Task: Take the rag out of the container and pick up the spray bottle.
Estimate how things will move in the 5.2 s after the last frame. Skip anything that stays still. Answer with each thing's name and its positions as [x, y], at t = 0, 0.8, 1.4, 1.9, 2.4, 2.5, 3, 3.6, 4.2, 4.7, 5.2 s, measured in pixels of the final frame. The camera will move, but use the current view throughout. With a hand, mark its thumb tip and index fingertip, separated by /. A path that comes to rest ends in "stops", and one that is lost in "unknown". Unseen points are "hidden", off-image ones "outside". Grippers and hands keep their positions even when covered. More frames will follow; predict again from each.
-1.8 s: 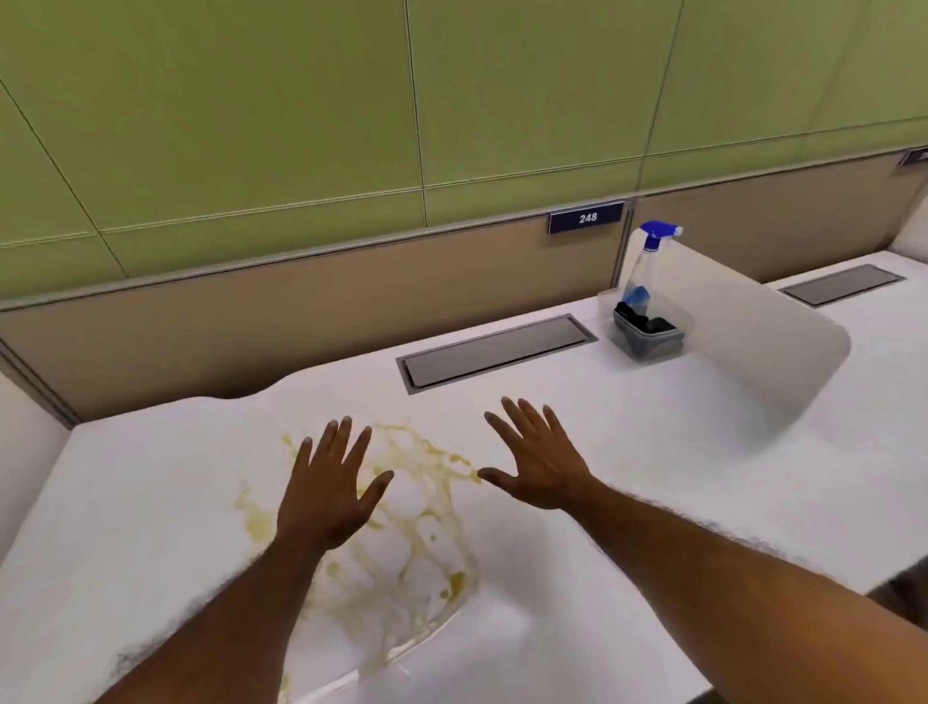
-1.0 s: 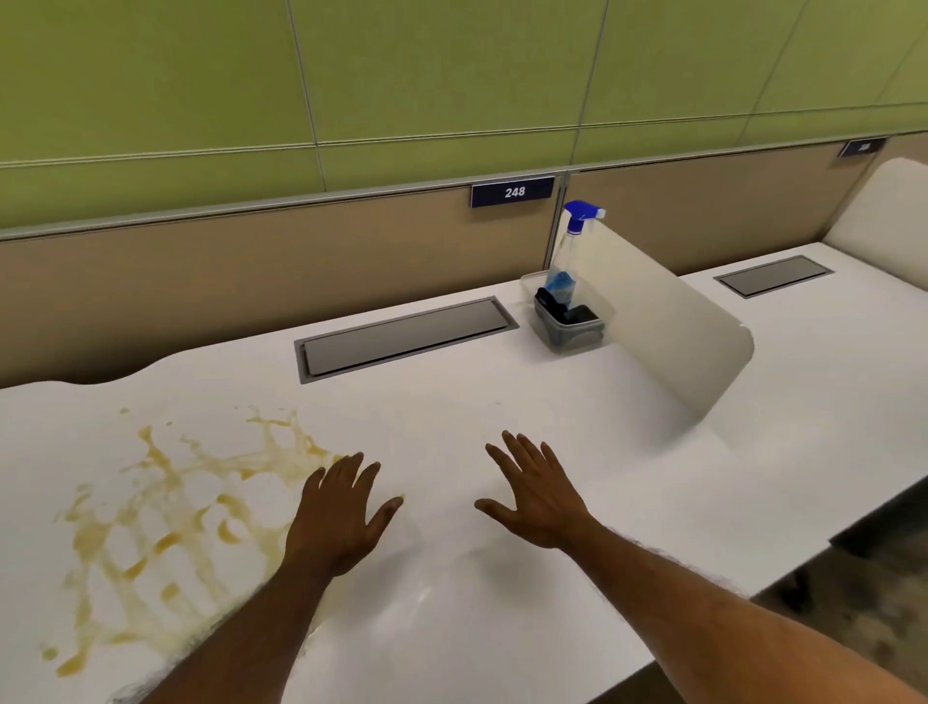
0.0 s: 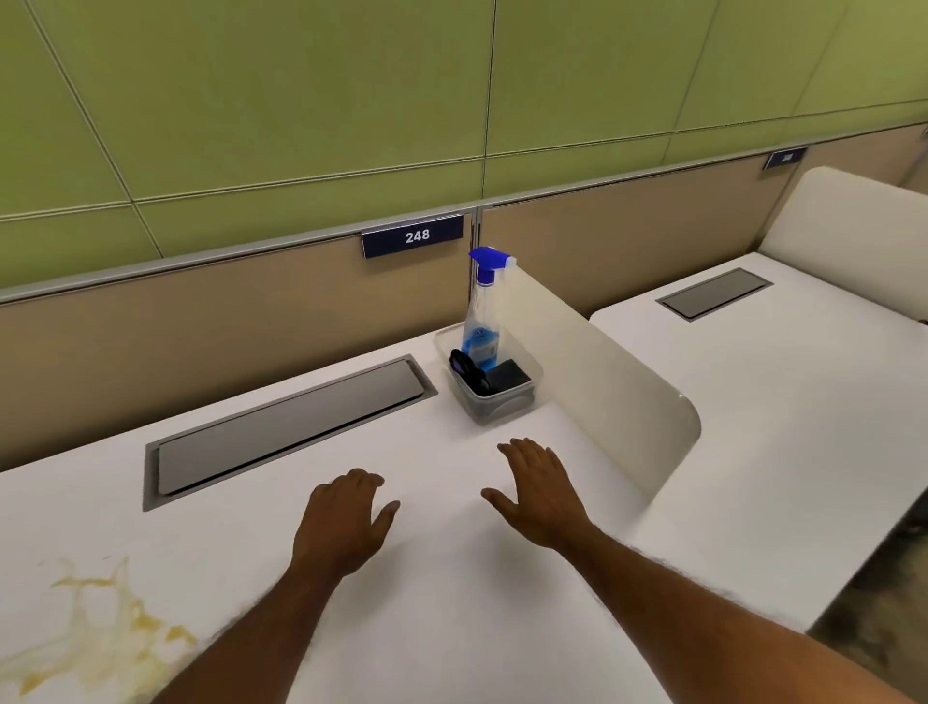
dark grey and purple rag: [490, 383] [477, 375] [482, 357] [477, 316] [456, 379] [463, 400] [435, 443] [398, 427] [370, 405] [367, 397] [358, 400]
spray bottle with blue trigger: [483, 316] [483, 316] [483, 316] [483, 316] [483, 316] [483, 316] [483, 316] [483, 316] [483, 316] [481, 310] [496, 335]
left hand: [393, 502]/[378, 485] [471, 380]/[460, 370] [476, 367]/[469, 344] [480, 307]/[458, 286] [459, 378]/[442, 349] [445, 396]/[432, 373] [357, 414]/[363, 385] [350, 387]/[353, 339] [334, 365]/[334, 319] [325, 358]/[324, 311] [312, 357]/[309, 307]
right hand: [486, 485]/[502, 442] [473, 385]/[476, 381] [496, 349]/[489, 337] [488, 283]/[476, 268] [467, 315]/[452, 311] [470, 333]/[455, 331] [478, 363]/[477, 352] [463, 393]/[454, 398] [475, 308]/[506, 287] [474, 282]/[487, 273] [477, 278]/[497, 268]

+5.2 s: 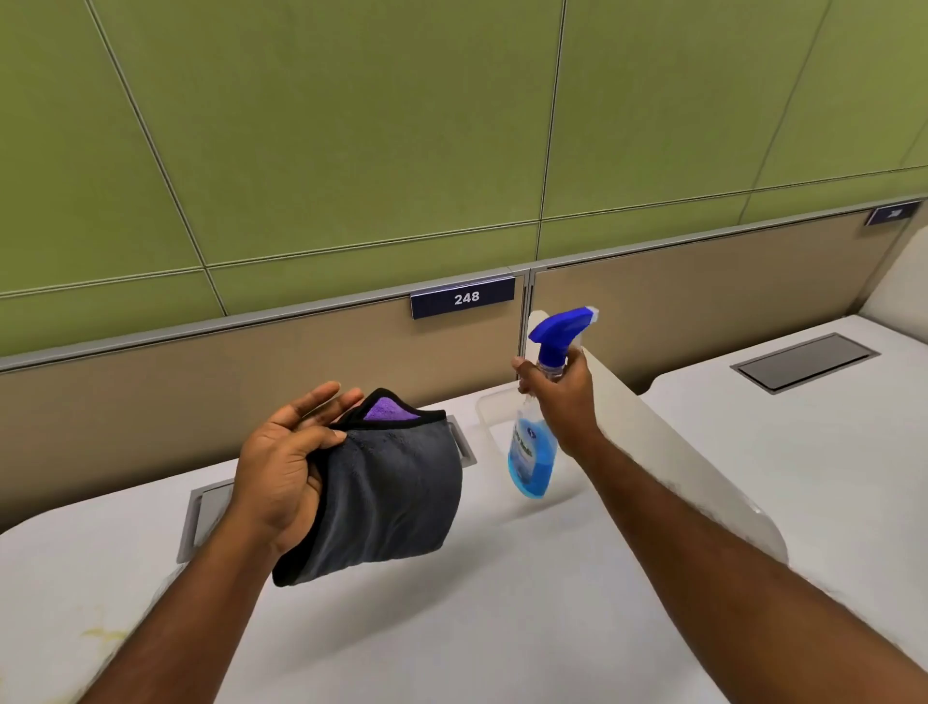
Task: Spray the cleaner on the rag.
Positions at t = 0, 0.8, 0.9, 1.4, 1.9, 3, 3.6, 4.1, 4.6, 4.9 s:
dark grey and purple rag: [380, 489] [354, 503] [353, 506] [359, 499] [356, 494] [383, 523] [362, 579] [267, 630] outside outside
spray bottle with blue trigger: [538, 418] outside outside outside [512, 703] [572, 515] stops
left hand: [336, 441]/[338, 389] [313, 448]/[314, 397] [314, 451]/[313, 398] [315, 448]/[315, 395] [306, 443]/[307, 388] [352, 473]/[357, 421] [354, 512]/[386, 460] [155, 599]/[200, 544] outside outside
right hand: [519, 358]/[542, 346] [438, 652]/[428, 626] [432, 661]/[422, 651] [422, 703]/[409, 683] [466, 678]/[453, 637] [553, 471]/[583, 445] [437, 561]/[484, 514] [320, 588]/[343, 540] outside/[145, 679] outside/[112, 692]

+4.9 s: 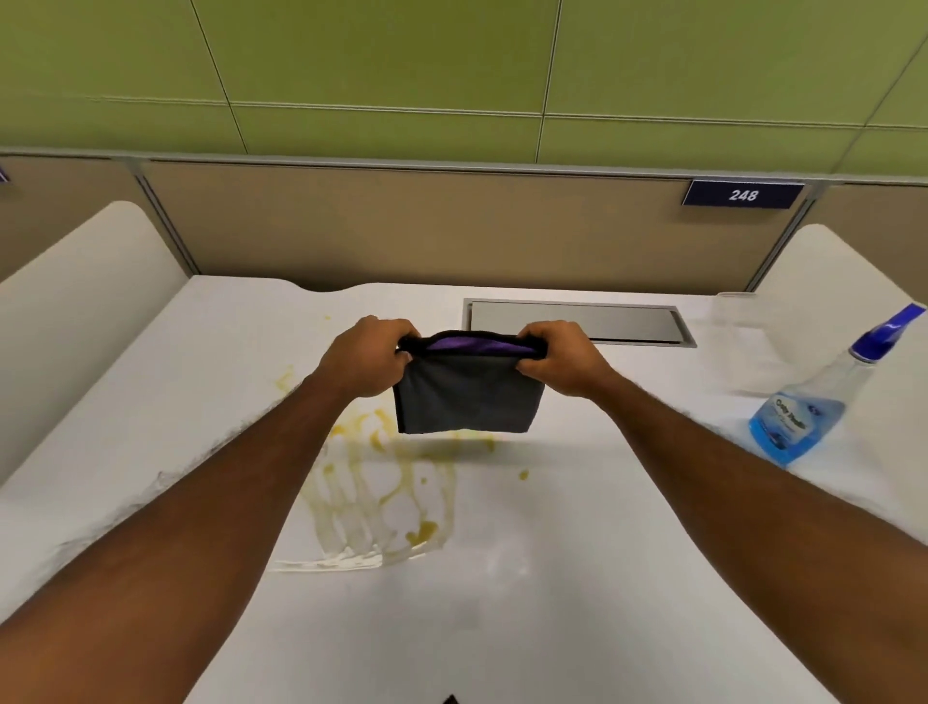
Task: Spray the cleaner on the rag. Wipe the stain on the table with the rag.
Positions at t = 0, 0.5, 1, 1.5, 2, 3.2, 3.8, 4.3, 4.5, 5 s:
dark grey and purple rag: [467, 386] [454, 458] [438, 491] [442, 492] [438, 482] [420, 515] [496, 503] [495, 484] [510, 519] [492, 503]
left hand: [401, 350]/[417, 341] [386, 487]/[394, 481] [358, 514]/[376, 509] [343, 487]/[351, 465] [241, 489]/[241, 469] [224, 494]/[226, 462] stops
right hand: [524, 364]/[516, 355] [511, 502]/[508, 493] [449, 550]/[474, 551] [383, 476]/[441, 433] [399, 474]/[412, 437] [377, 514]/[385, 474] [455, 493]/[472, 461] [444, 477]/[473, 438] [464, 514]/[482, 468] [449, 497]/[466, 461]

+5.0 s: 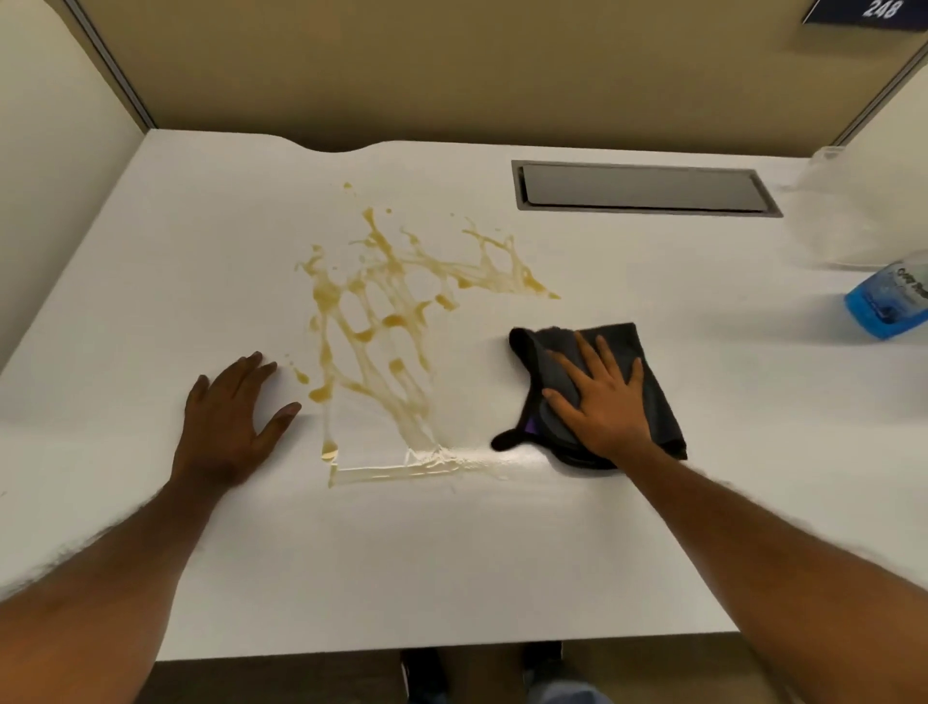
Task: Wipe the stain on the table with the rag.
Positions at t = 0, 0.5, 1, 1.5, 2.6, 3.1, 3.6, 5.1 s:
dark grey and purple rag: [596, 395] [568, 422] [572, 393] [548, 412] [444, 434] [418, 426] [419, 440] [348, 354]
left hand: [291, 405]/[270, 369] [292, 409]/[269, 373] [291, 408]/[266, 371] [289, 405]/[263, 370] [263, 417]/[255, 385] [260, 417]/[252, 384] [258, 414]/[254, 385] [259, 405]/[249, 378]
right hand: [548, 390]/[555, 351] [520, 422]/[526, 380] [520, 391]/[535, 349] [495, 405]/[514, 362] [378, 442]/[409, 376] [364, 429]/[376, 383] [363, 449]/[373, 396] [291, 376]/[296, 331]

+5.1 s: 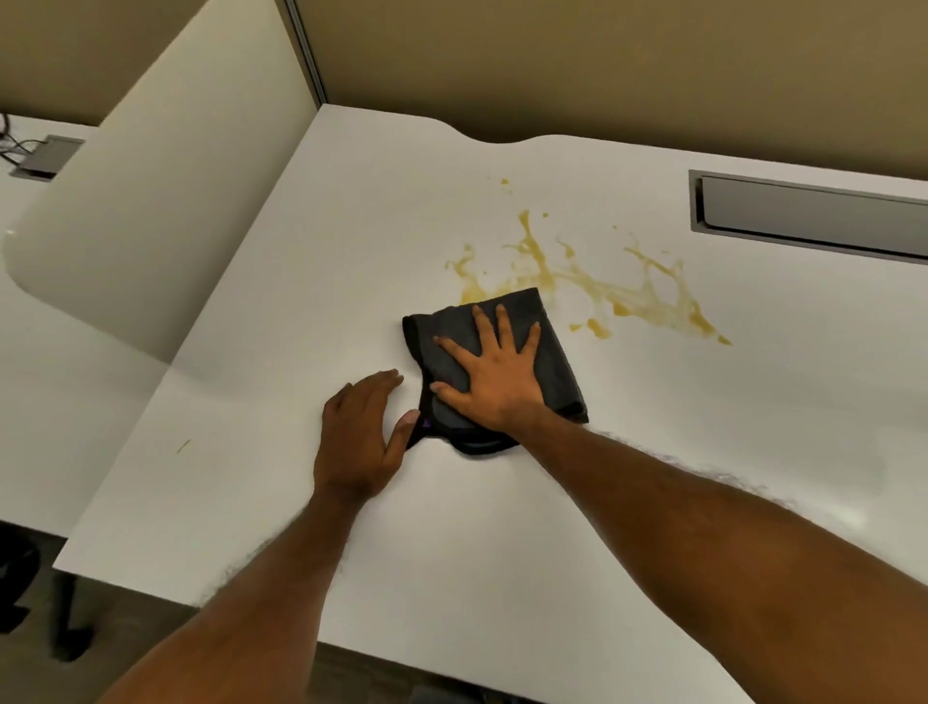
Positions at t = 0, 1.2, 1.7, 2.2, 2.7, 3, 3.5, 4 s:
dark grey and purple rag: [492, 369] [544, 383] [521, 334] [504, 291] [486, 259] [502, 292] [561, 319] [567, 405]
left hand: [407, 410]/[397, 378] [423, 322]/[409, 291] [418, 321]/[409, 290] [413, 319]/[404, 281] [415, 310]/[402, 273] [418, 314]/[399, 280] [424, 317]/[410, 286] [427, 330]/[420, 287]
right hand: [435, 382]/[443, 335] [492, 377]/[508, 342] [472, 326]/[488, 296] [451, 282]/[471, 250] [427, 252]/[452, 217] [463, 289]/[470, 262] [512, 310]/[530, 278] [515, 423]/[518, 368]

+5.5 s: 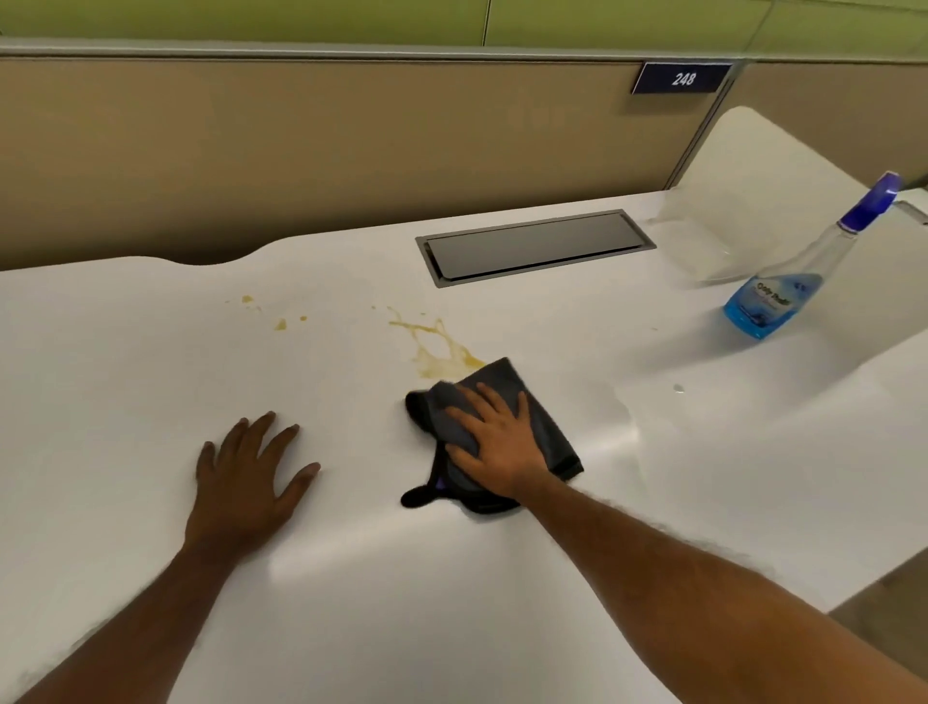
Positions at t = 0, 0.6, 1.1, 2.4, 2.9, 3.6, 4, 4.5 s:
dark grey and purple rag: [490, 434] [478, 385] [455, 376] [418, 367] [449, 327] [355, 333] [357, 311] [229, 331]
left hand: [309, 467]/[291, 431] [331, 434]/[309, 412] [315, 413]/[294, 391] [288, 395]/[281, 380] [285, 394]/[278, 379] [194, 399]/[178, 380] [191, 400]/[178, 382] [179, 391]/[146, 364]
right hand: [449, 447]/[446, 408] [445, 396]/[439, 367] [413, 392]/[413, 359] [372, 391]/[370, 348] [397, 325]/[419, 295] [310, 344]/[312, 316] [304, 310]/[323, 282] [173, 358]/[174, 321]

